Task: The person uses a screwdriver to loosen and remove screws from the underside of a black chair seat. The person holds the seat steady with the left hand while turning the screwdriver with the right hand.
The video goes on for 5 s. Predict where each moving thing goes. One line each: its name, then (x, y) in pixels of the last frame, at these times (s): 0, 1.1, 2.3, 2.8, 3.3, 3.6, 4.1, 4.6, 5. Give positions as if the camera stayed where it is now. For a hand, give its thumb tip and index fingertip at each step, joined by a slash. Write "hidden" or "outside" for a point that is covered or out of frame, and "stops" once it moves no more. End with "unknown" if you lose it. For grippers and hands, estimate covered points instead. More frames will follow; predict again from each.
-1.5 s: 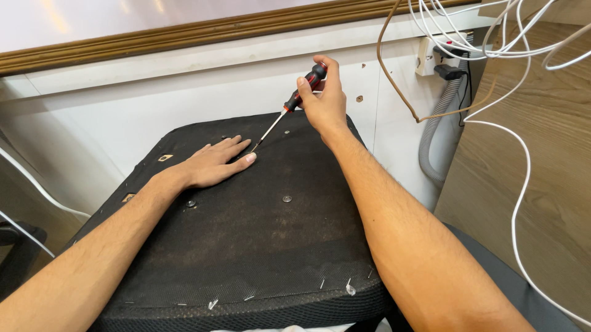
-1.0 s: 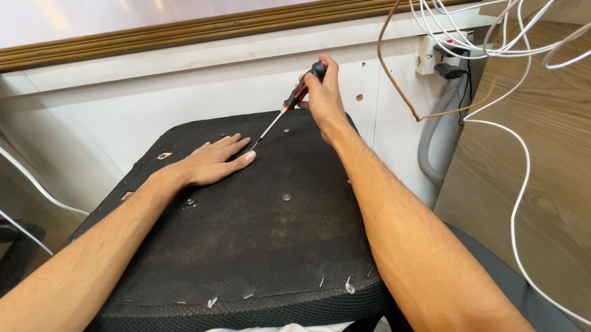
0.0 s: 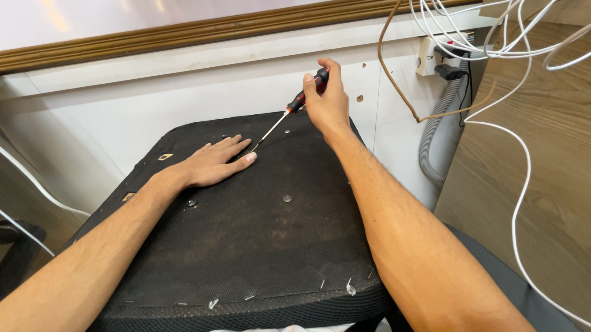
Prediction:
right hand: (307, 79)/(318, 61) (313, 76)/(325, 60) (314, 80)/(332, 57) (306, 81)/(324, 64) (310, 84)/(330, 68) (305, 79)/(321, 60) (311, 81)/(327, 54) (306, 90)/(324, 66) (310, 83)/(327, 63)

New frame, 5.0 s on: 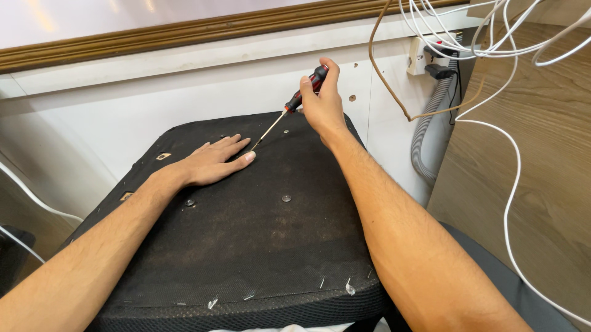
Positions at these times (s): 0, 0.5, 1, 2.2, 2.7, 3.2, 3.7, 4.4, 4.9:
right hand: (307, 82)/(323, 62) (302, 81)/(315, 51) (304, 85)/(321, 64) (307, 79)/(319, 51) (303, 76)/(315, 58) (309, 79)/(318, 54) (300, 76)/(314, 59) (300, 77)/(314, 60) (305, 78)/(317, 47)

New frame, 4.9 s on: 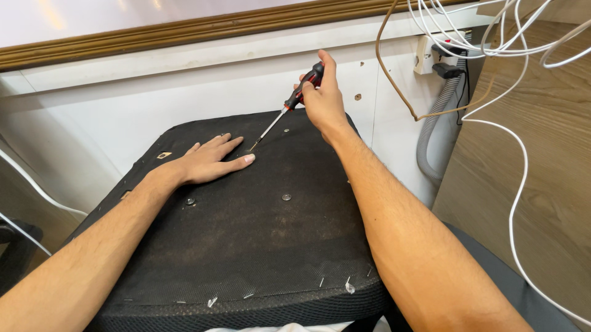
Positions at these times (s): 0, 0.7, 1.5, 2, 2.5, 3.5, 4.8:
right hand: (307, 77)/(319, 46) (309, 76)/(319, 52) (302, 73)/(307, 73) (301, 72)/(307, 79) (301, 70)/(308, 76) (312, 69)/(309, 73) (314, 74)/(311, 78)

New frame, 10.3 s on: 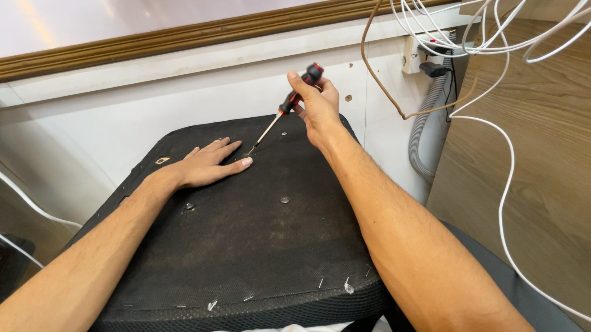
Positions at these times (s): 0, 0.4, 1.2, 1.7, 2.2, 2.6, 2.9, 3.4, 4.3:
right hand: (295, 78)/(304, 78) (302, 74)/(299, 75) (306, 71)/(300, 76) (303, 76)/(305, 81) (294, 81)/(305, 84) (297, 78)/(308, 83) (304, 69)/(295, 74) (299, 77)/(306, 80) (301, 76)/(306, 80)

